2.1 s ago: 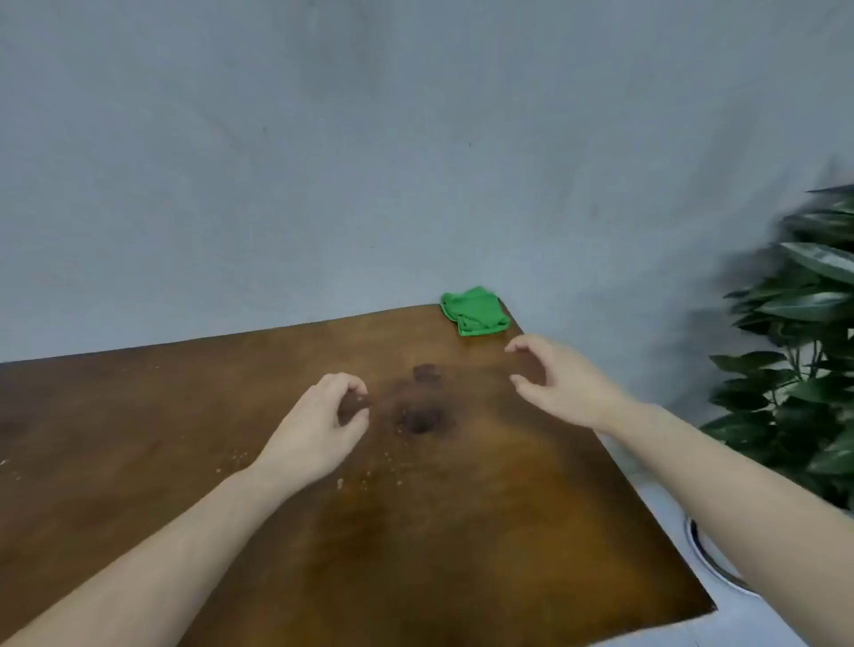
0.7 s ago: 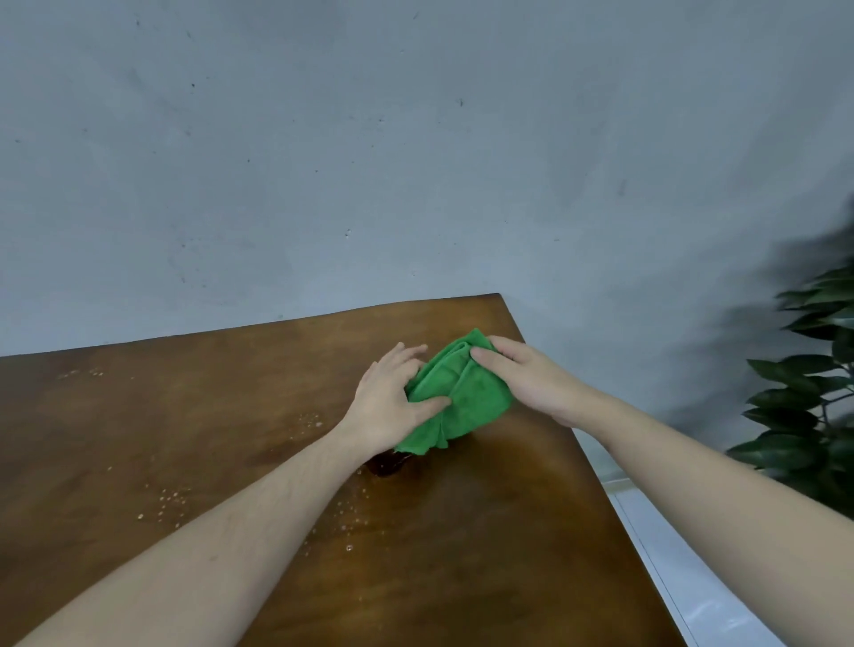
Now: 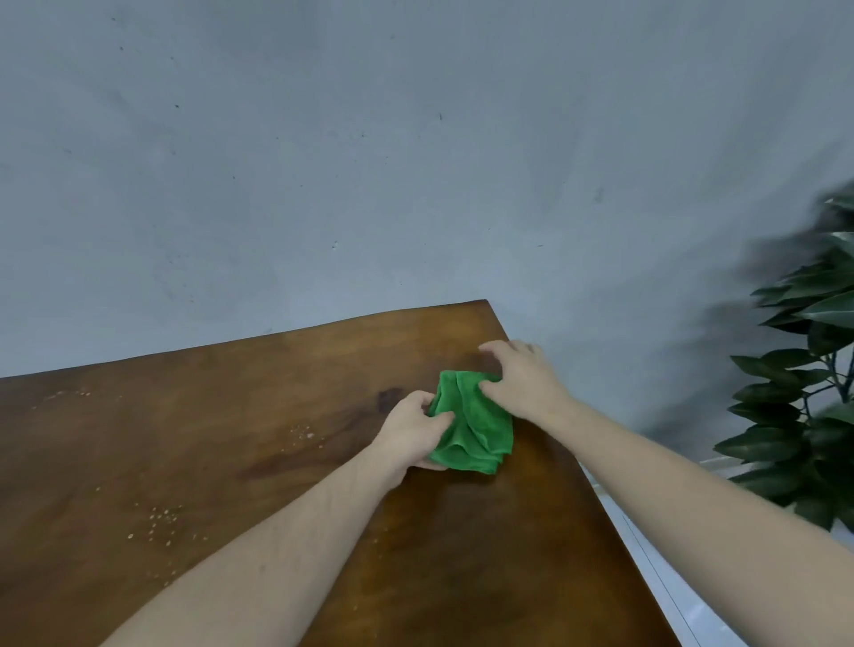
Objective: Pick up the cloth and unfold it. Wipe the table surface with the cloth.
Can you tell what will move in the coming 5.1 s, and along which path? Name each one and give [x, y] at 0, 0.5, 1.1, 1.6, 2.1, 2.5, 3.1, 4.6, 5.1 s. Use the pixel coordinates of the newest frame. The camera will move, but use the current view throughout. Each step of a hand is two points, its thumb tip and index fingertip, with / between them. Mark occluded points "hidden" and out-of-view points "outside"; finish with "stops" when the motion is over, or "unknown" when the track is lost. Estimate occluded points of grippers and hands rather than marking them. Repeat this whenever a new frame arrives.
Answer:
green cloth: [472, 422] [464, 380] [396, 334] [455, 321] [471, 401] [494, 341] [506, 352] [588, 507] [559, 458]
left hand: [451, 408]/[447, 402] [406, 387]/[407, 369] [405, 384]/[409, 366] [404, 387]/[406, 362] [415, 385]/[417, 367] [457, 371]/[456, 359] [465, 372]/[458, 361] [507, 484]/[507, 448] [513, 533]/[512, 484]
right hand: [483, 385]/[478, 350] [436, 380]/[453, 348] [382, 341]/[380, 317] [437, 322]/[440, 301] [458, 413]/[447, 375] [484, 334]/[497, 313] [500, 345]/[503, 330] [575, 487]/[575, 447] [546, 438]/[554, 410]

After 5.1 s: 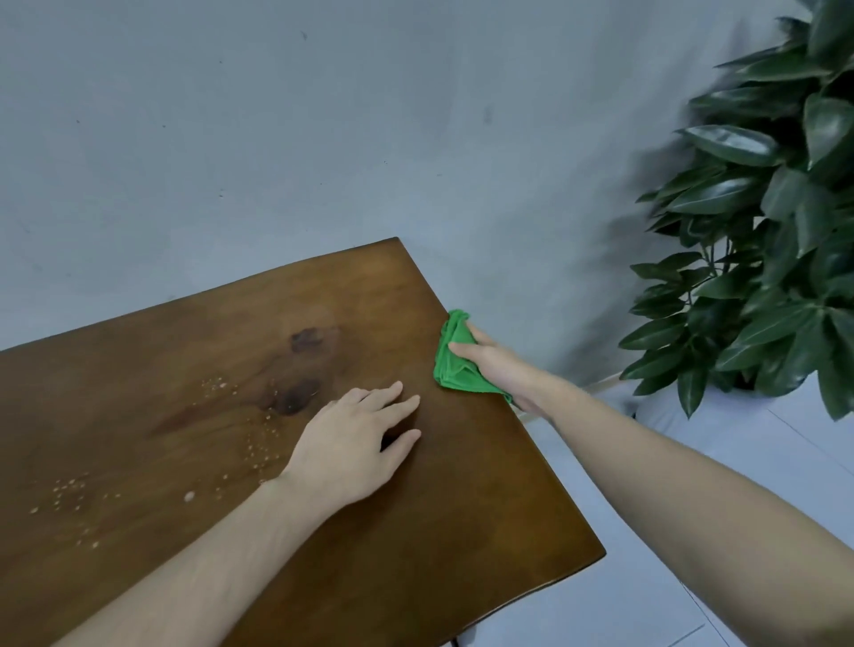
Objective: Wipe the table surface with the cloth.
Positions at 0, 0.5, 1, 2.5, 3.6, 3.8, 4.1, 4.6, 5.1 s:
green cloth: [460, 359] [471, 374] [569, 543] [447, 592] [424, 487] [438, 397] [324, 440] [387, 407] [288, 384]
left hand: [418, 426]/[419, 389] [414, 433]/[415, 392] [430, 533]/[441, 482] [342, 588]/[363, 532] [267, 579]/[290, 523] [265, 578]/[291, 520] [251, 585]/[282, 527] [187, 521]/[204, 480] [189, 449]/[191, 416]
right hand: [449, 345]/[459, 322] [465, 362]/[472, 335] [572, 519]/[566, 474] [443, 635]/[410, 569] [383, 491]/[396, 422] [415, 383]/[434, 345] [286, 440]/[299, 389] [358, 404]/[364, 364] [254, 394]/[260, 352]

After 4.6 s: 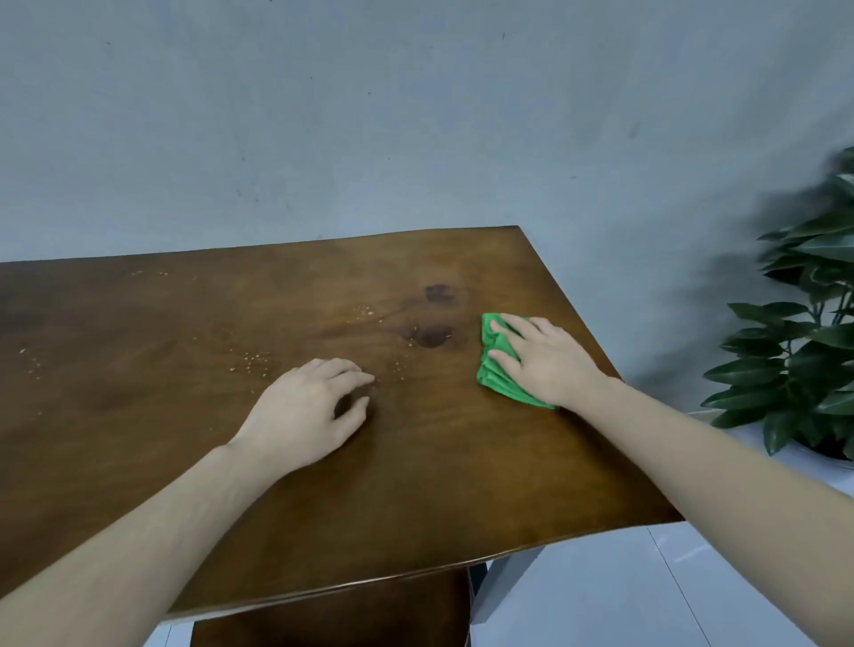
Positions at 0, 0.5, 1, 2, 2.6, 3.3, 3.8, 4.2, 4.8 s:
green cloth: [512, 360] [426, 324] [471, 298] [444, 281] [337, 260] [393, 252] [327, 282] [350, 321] [420, 292]
left hand: [368, 397]/[374, 374] [352, 352]/[350, 330] [360, 330]/[358, 318] [321, 282]/[318, 272] [309, 282]/[309, 275] [308, 284]/[308, 275] [284, 298]/[292, 291] [299, 313]/[309, 302] [296, 319]/[306, 307]
right hand: [493, 350]/[495, 321] [403, 324]/[406, 294] [450, 294]/[452, 269] [429, 271]/[433, 261] [320, 257]/[323, 241] [373, 248]/[387, 232] [310, 285]/[313, 261] [338, 322]/[340, 295] [396, 287]/[418, 266]

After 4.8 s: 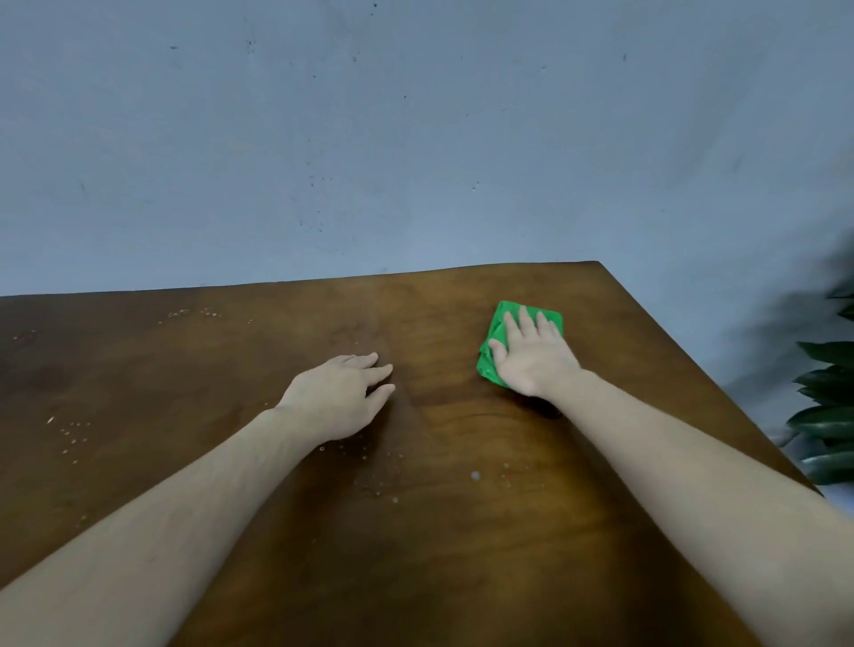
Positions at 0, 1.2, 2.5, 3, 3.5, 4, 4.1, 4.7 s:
green cloth: [518, 343] [466, 455] [456, 599] [654, 619] outside outside outside outside
left hand: [392, 381]/[392, 361] [405, 453]/[407, 425] [388, 618]/[392, 556] outside/[442, 629] outside outside/[480, 646] outside outside
right hand: [494, 337]/[511, 311] [440, 474]/[433, 412] [438, 646]/[424, 545] [605, 629]/[628, 548] outside outside/[664, 644] outside/[672, 633] outside

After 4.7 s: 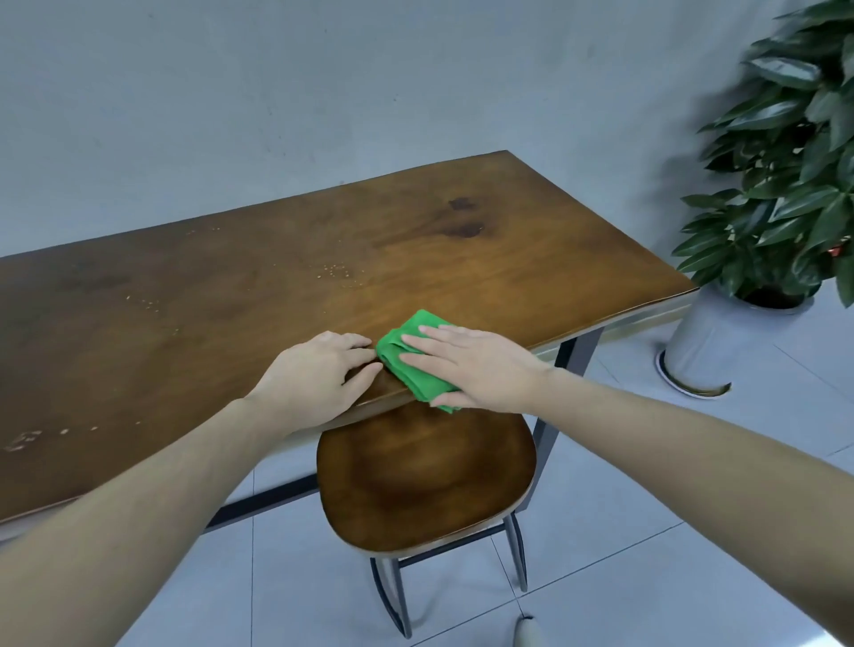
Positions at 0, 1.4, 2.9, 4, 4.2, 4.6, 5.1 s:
green cloth: [422, 358] [336, 385] [403, 263] [347, 273] [361, 255] [266, 286] [367, 227]
left hand: [378, 360]/[382, 355] [287, 372]/[297, 359] [276, 320]/[278, 298] [242, 295]/[251, 289] [239, 296]/[250, 292] [229, 291]/[234, 276] [245, 255]/[254, 248]
right hand: [432, 399]/[405, 349] [327, 429]/[322, 363] [379, 263]/[396, 240] [331, 277]/[342, 250] [336, 255]/[356, 233] [248, 296]/[251, 269] [347, 226]/[361, 208]

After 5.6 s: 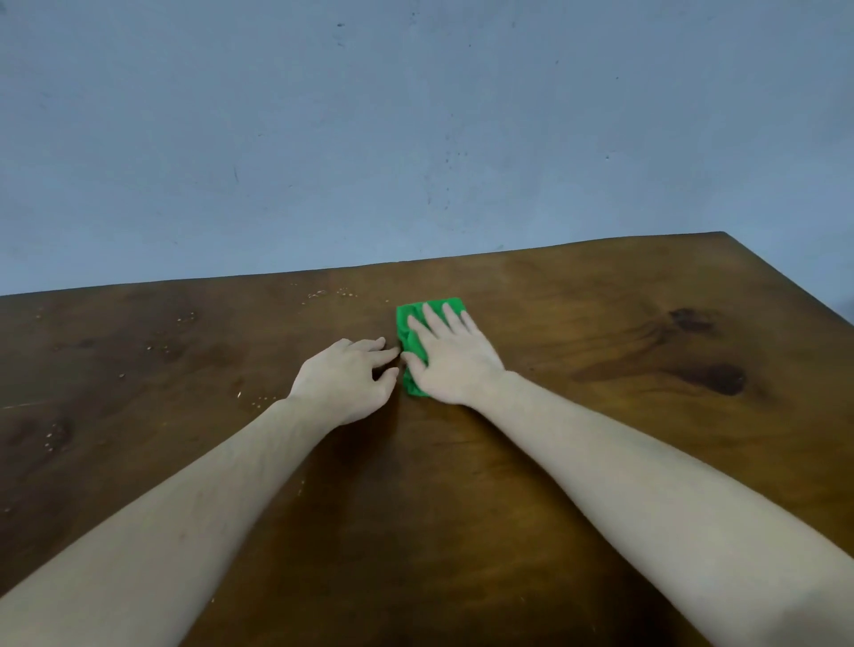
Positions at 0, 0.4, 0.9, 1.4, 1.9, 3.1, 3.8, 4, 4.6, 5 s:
green cloth: [430, 343] [464, 334] [516, 289] [410, 309] [525, 264] [478, 271] [370, 314] [361, 346] [353, 287] [291, 288]
left hand: [398, 362]/[400, 341] [396, 358]/[397, 334] [378, 331]/[382, 323] [381, 323]/[381, 319] [389, 310]/[387, 301] [389, 315]/[385, 302] [315, 333]/[319, 315] [297, 329]/[309, 311] [244, 319]/[266, 308] [249, 324]/[266, 308]
right hand: [405, 349]/[412, 311] [446, 339]/[452, 305] [492, 287]/[509, 264] [403, 313]/[402, 289] [512, 259]/[526, 245] [463, 267]/[466, 249] [354, 320]/[354, 293] [346, 354]/[351, 321] [333, 288]/[353, 265] [277, 288]/[285, 267]

